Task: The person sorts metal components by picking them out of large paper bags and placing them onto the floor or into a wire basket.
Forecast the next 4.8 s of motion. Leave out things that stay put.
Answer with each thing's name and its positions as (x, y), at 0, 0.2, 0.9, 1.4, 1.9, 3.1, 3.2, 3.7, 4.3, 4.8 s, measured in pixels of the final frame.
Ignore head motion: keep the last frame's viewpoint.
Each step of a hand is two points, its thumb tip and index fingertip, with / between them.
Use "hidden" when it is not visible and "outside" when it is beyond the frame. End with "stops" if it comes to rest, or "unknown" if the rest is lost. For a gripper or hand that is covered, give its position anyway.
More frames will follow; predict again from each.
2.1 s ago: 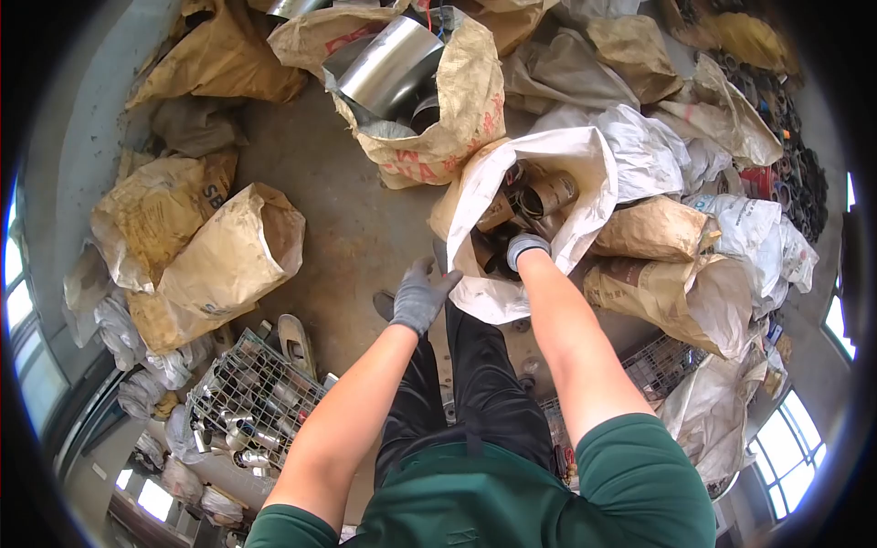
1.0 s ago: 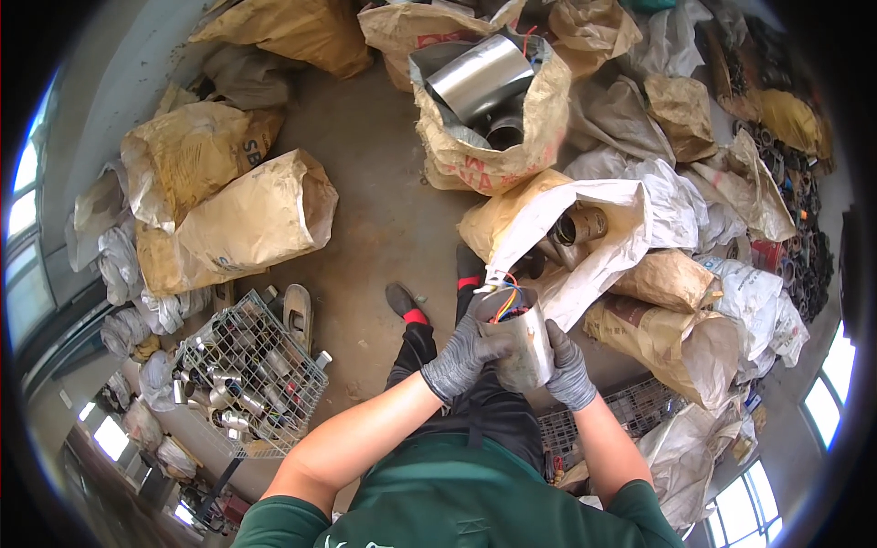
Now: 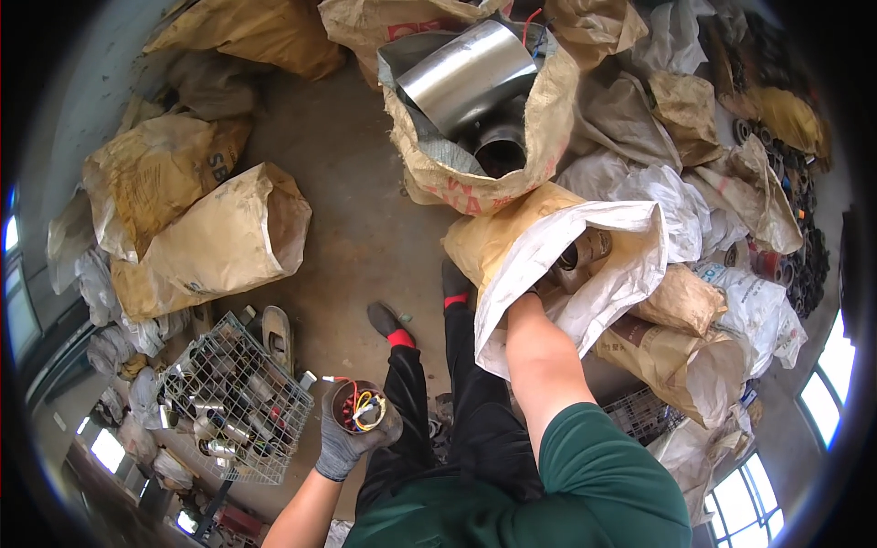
steel motor stator with red and yellow wires: (362, 411) (384, 409) (365, 410) (361, 429) (384, 414) (239, 374) (216, 437) (211, 408) (211, 408) hidden
steel motor stator with red and yellow wires: hidden hidden hidden hidden (539, 306) (251, 482) (254, 483) (218, 475) (182, 440) hidden
left hand: (391, 436)/(355, 387) (402, 443)/(370, 388) (372, 455)/(334, 400) (370, 451)/(333, 403) (381, 461)/(332, 392) (200, 441)/(206, 428) (211, 495)/(213, 481) (203, 477)/(196, 458) (192, 439)/(196, 436) (290, 414)/(288, 406)
right hand: (511, 265)/(512, 264) (536, 264)/(535, 264) (517, 294)/(523, 274) (502, 289)/(510, 260) (536, 322)/(539, 267) (277, 522)/(231, 447) (273, 518)/(239, 449) (248, 497)/(196, 436) (496, 381)/(502, 364) (583, 366)/(576, 360)

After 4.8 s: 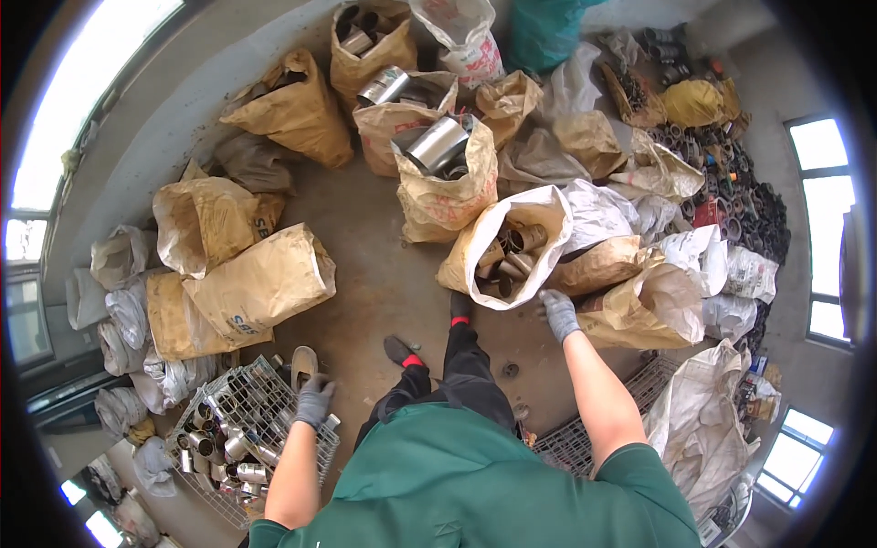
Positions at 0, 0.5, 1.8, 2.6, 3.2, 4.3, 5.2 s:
steel motor stator with teal and yellow wires: hidden hidden hidden (492, 289) (450, 315) (386, 365) hidden
steel motor stator with copper coils: hidden hidden hidden (515, 245) (498, 277) (455, 283) (327, 387)
left hand: (334, 384)/(330, 381) (381, 400)/(379, 399) (439, 332)/(437, 330) (491, 311)/(492, 285) (455, 336)/(442, 326) (386, 381)/(375, 382) (300, 407)/(309, 400)
right hand: (542, 292)/(538, 295) (496, 261)/(510, 262) (519, 245)/(528, 236) (504, 289)/(493, 281) (512, 268)/(511, 275) (482, 275)/(467, 278) (337, 353)/(340, 360)

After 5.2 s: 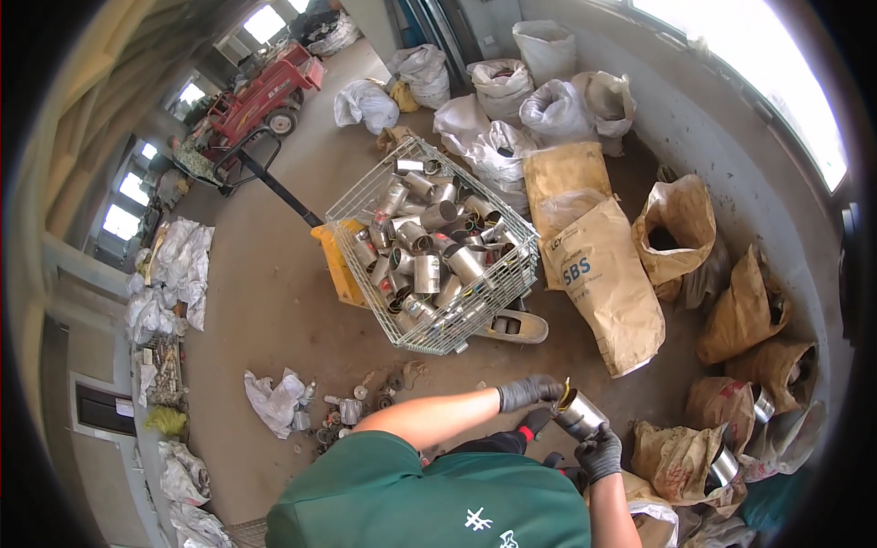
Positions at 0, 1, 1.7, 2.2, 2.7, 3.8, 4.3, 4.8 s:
steel motor stator with yellow, green and blue wires: hidden hidden hidden hidden (628, 532) (631, 497) (625, 475) (584, 434)
left hand: (559, 383)/(558, 386) (523, 327)/(523, 322) (549, 481)/(551, 476) (561, 490)/(562, 484) (597, 514)/(610, 501) (616, 504)/(648, 480) (625, 492)/(623, 465) (591, 432)/(577, 435)
right hand: (606, 424)/(604, 429) (587, 526)/(589, 523) (592, 507)/(593, 507) (588, 515)/(590, 513) (617, 545)/(618, 539) (597, 509)/(594, 506) (596, 512)/(592, 509) outside/(632, 546)

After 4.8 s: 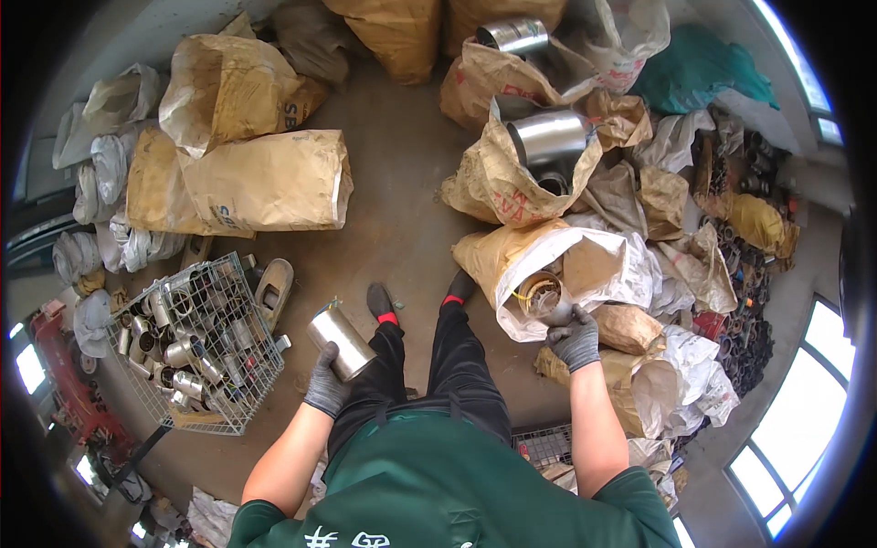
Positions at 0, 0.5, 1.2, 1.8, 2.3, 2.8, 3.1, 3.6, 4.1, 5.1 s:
steel motor stator with yellow, green and blue wires: (341, 342) (213, 382) hidden hidden hidden hidden hidden hidden hidden hidden
steel motor stator with yellow wires: (547, 300) (474, 341) (306, 350) (172, 383) hidden hidden hidden hidden hidden hidden
left hand: (331, 347)/(348, 339) (195, 388)/(211, 373) (290, 408)/(277, 364) (165, 383)/(170, 383) (238, 353)/(237, 350) (375, 359)/(371, 348) (444, 339)/(436, 329) (478, 298)/(472, 294) (481, 304)/(472, 303) (510, 338)/(499, 299)
right hand: (575, 306)/(565, 305) (511, 340)/(483, 331) (351, 309)/(341, 313) (520, 291)/(511, 300) (539, 393)/(540, 380) (545, 307)/(543, 301) (529, 269)/(528, 271) (513, 264)/(515, 260) (530, 240)/(537, 235) (535, 283)/(532, 279)

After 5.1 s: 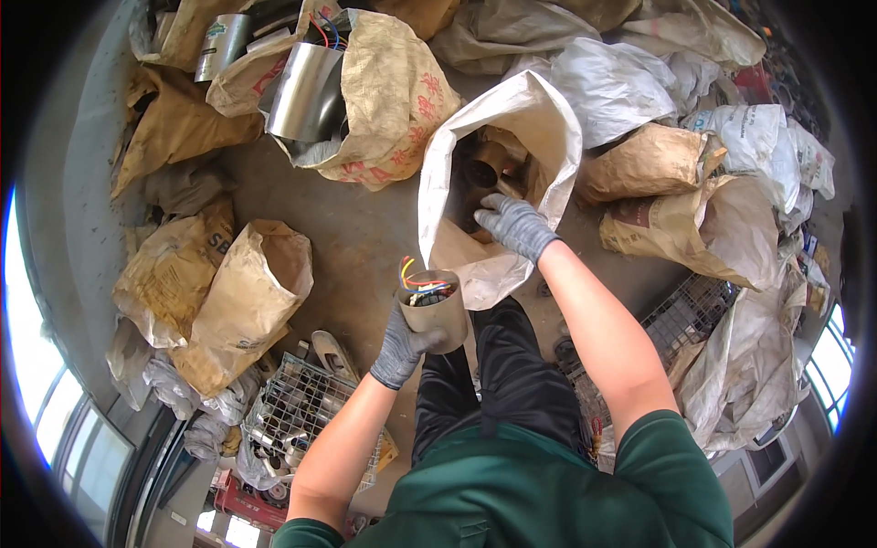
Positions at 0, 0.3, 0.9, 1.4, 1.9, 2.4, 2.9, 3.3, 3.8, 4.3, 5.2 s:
dull grey motor stator with colored wires: (434, 311) (407, 334) (404, 350) (450, 321) hidden hidden hidden hidden hidden hidden hidden
pair of shiny steel motor stators: hidden hidden hidden (484, 172) (569, 274) (465, 359) (330, 421) (317, 446) (334, 462) (332, 494) hidden
left hand: (446, 337)/(429, 284) (403, 351)/(401, 319) (401, 364)/(398, 340) (454, 335)/(442, 298) (485, 275)/(471, 257) (379, 465)/(344, 456) (310, 459)/(329, 422) (304, 474)/(317, 429) (325, 475)/(329, 462) (316, 476)/(319, 477) (370, 424)/(375, 423)
right hand: (478, 216)/(481, 206) (466, 155)/(471, 146) (444, 144)/(452, 133) (506, 171)/(501, 158) (611, 266)/(577, 256) (513, 338)/(481, 344) (347, 408)/(349, 394) (317, 441)/(329, 431) (362, 343)/(369, 340) (509, 261)/(511, 260) (475, 203)/(476, 201)

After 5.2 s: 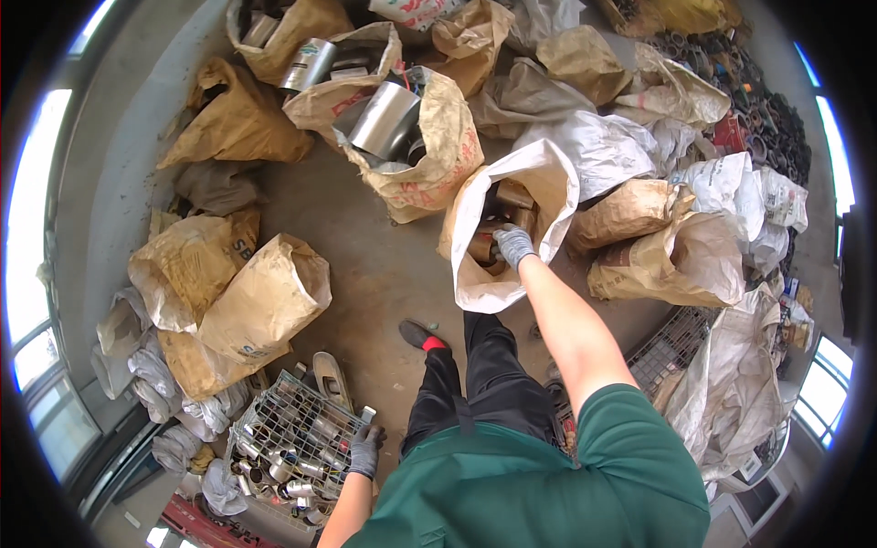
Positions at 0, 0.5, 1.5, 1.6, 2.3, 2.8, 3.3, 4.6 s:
steel motor stator with red coils: hidden hidden (482, 308) (478, 312) (437, 320) (421, 327) (422, 337) hidden
left hand: (377, 428)/(381, 429) (410, 392)/(413, 394) (486, 346)/(448, 293) (488, 347)/(451, 291) (421, 329)/(417, 317) (388, 327)/(412, 322) (390, 340)/(420, 325) (272, 504)/(278, 496)
right hand: (492, 235)/(493, 235) (467, 207)/(472, 206) (510, 314)/(494, 313) (503, 316)/(489, 317) (507, 223)/(504, 229) (490, 235)/(495, 227) (504, 240)/(506, 229) (433, 391)/(422, 377)

